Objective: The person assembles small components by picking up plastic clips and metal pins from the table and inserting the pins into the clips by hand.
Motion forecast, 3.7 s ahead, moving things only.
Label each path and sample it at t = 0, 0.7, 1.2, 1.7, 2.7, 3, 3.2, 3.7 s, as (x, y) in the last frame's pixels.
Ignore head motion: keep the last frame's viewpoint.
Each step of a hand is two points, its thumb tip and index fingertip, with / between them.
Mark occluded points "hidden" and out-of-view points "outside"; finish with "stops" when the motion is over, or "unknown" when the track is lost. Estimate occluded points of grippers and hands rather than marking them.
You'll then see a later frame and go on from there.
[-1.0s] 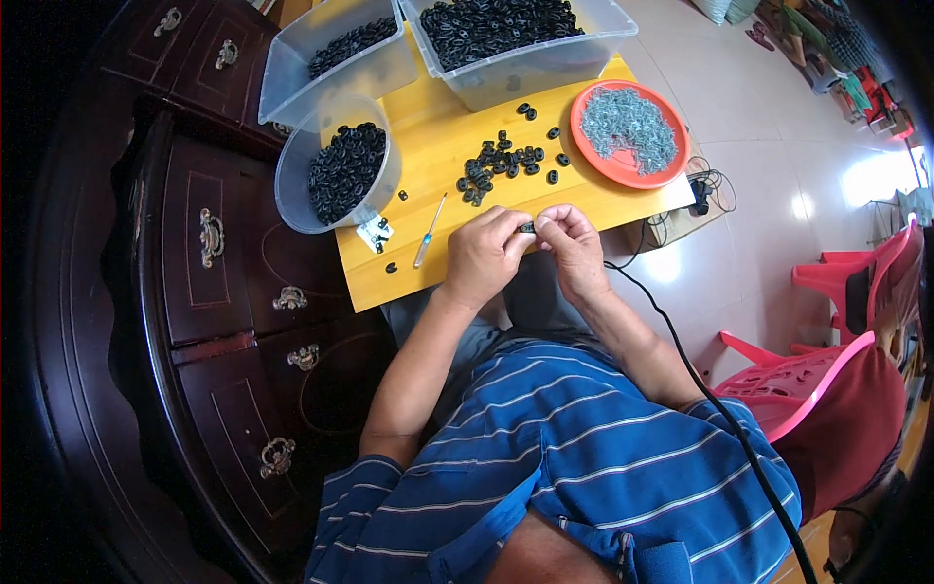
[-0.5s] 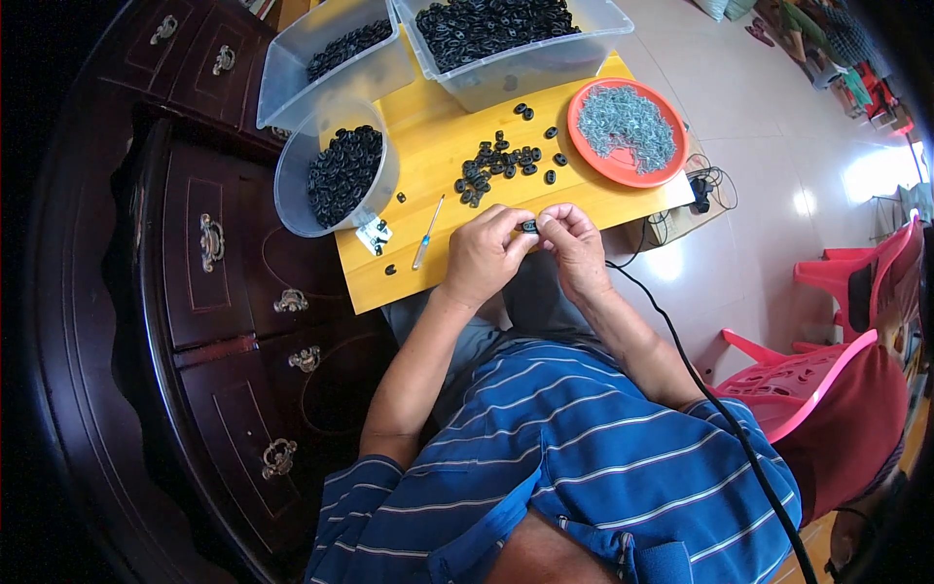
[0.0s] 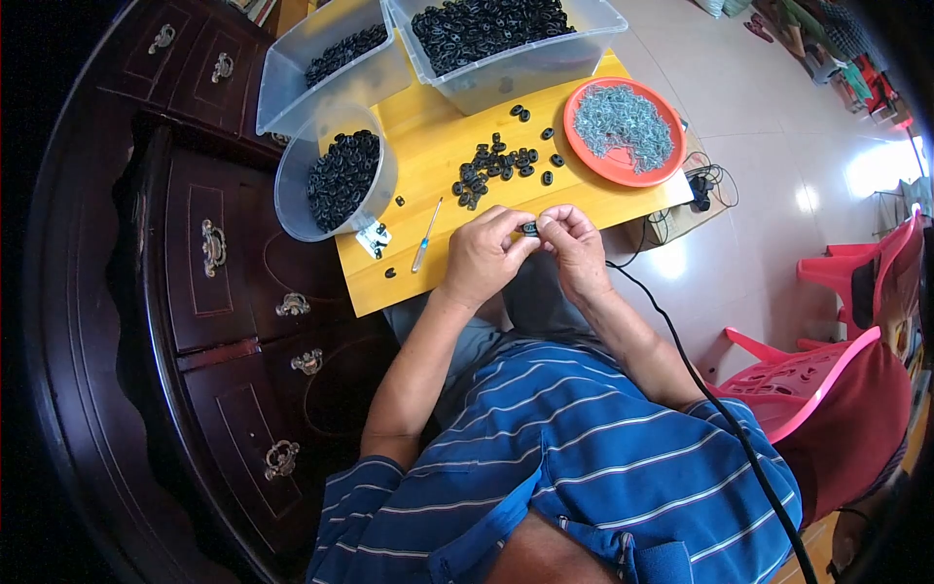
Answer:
small bunch of metal pins: hidden hidden hidden hidden (600, 144) (577, 160) (560, 185) (511, 225)
left hand: (532, 239)/(529, 223) (457, 217)/(464, 211) (471, 200)/(472, 187) (565, 160)/(562, 154) (604, 149)/(602, 145) (576, 157)/(576, 159) (553, 185)/(554, 186) (506, 225)/(507, 228)
right hand: (543, 220)/(545, 218) (553, 216)/(554, 214) (559, 199)/(560, 194) (559, 213)/(559, 206) (556, 213)/(558, 206) (571, 195)/(567, 194) (568, 188)/(559, 198) (519, 223)/(520, 230)

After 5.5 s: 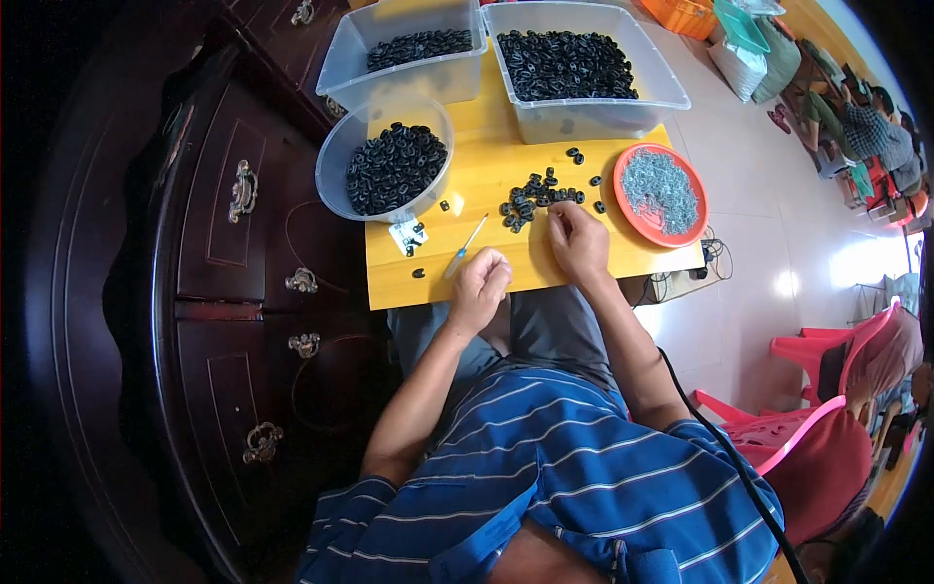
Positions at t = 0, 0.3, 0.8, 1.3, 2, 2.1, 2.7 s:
black oval plastic clip: (515, 228) (515, 228) (515, 228) (515, 228) (515, 228) (515, 228) (474, 247)
left hand: (506, 266)/(506, 275) (505, 266)/(505, 274) (505, 266)/(506, 276) (501, 267)/(502, 276) (480, 280)/(483, 287) (477, 281)/(481, 288) unknown
right hand: (551, 216)/(554, 213) (538, 233)/(538, 227) (530, 241)/(532, 235) (507, 244)/(510, 232) (492, 241)/(497, 234) (490, 243)/(495, 235) (478, 249)/(485, 244)

